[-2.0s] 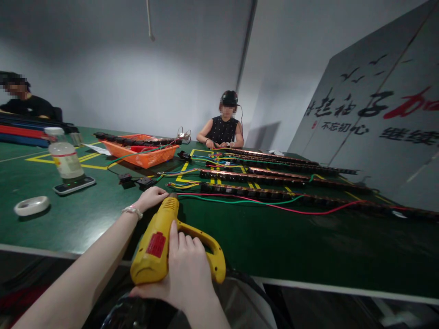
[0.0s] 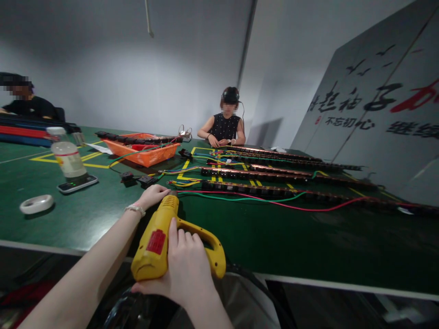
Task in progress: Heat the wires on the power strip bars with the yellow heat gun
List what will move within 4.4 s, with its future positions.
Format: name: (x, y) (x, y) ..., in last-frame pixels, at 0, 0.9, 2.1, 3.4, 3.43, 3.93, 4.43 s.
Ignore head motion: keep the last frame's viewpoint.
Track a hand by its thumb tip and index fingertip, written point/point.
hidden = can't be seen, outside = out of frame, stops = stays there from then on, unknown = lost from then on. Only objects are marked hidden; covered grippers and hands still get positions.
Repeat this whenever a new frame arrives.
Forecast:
yellow heat gun: (165, 239) (198, 236) (182, 236) (188, 235) (190, 234) (226, 235) (231, 236)
right hand: (128, 300)/(174, 218) (178, 281)/(204, 219) (154, 276)/(192, 218) (164, 282)/(195, 217) (167, 280)/(197, 217) (212, 270)/(232, 220) (217, 266)/(240, 221)

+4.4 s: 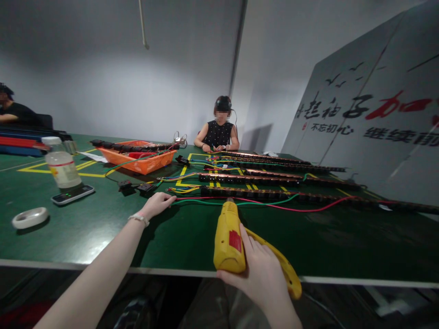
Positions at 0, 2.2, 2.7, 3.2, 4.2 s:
yellow heat gun: (234, 239) (189, 240) (189, 240) (189, 240) (224, 240)
left hand: (177, 198)/(168, 208) (176, 195)/(173, 201) (176, 196)/(173, 203) (176, 195)/(173, 203) (175, 196)/(167, 207)

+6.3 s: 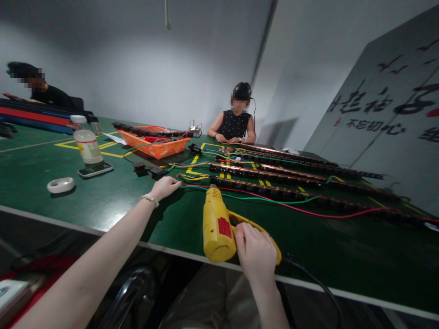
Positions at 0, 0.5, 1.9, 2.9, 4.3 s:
yellow heat gun: (224, 227) (232, 228) (190, 227) (236, 228) (223, 224)
left hand: (182, 182)/(177, 190) (178, 180)/(175, 187) (179, 183)/(174, 191) (189, 190)/(185, 193) (189, 182)/(184, 191)
right hand: (240, 226)/(238, 235) (248, 230)/(246, 238) (206, 224)/(206, 233) (255, 231)/(251, 236) (220, 244)/(233, 215)

